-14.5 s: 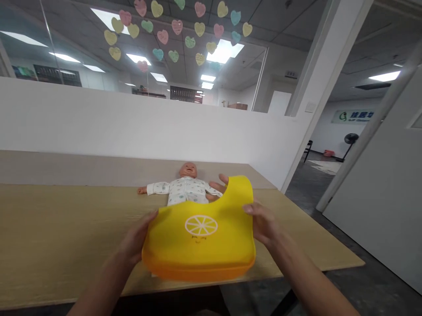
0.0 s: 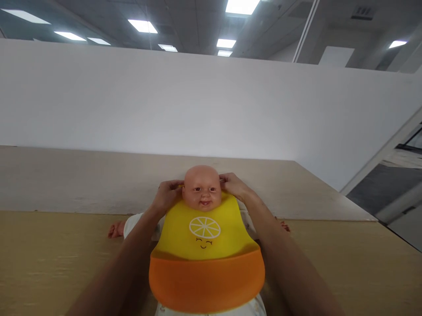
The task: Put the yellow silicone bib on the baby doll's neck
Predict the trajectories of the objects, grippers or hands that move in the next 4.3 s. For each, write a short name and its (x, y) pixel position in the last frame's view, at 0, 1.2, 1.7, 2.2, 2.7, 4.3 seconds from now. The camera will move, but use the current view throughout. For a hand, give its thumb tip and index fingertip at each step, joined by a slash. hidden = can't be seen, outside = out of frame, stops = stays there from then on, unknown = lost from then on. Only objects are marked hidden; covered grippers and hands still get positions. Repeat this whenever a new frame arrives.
yellow silicone bib with orange pocket: (206, 250) (201, 235) (203, 230) (201, 222) stops
right hand: (219, 190)/(212, 186) (218, 193)/(213, 192) (227, 208)/(224, 199) (224, 202)/(224, 196) (255, 220)/(248, 212) outside

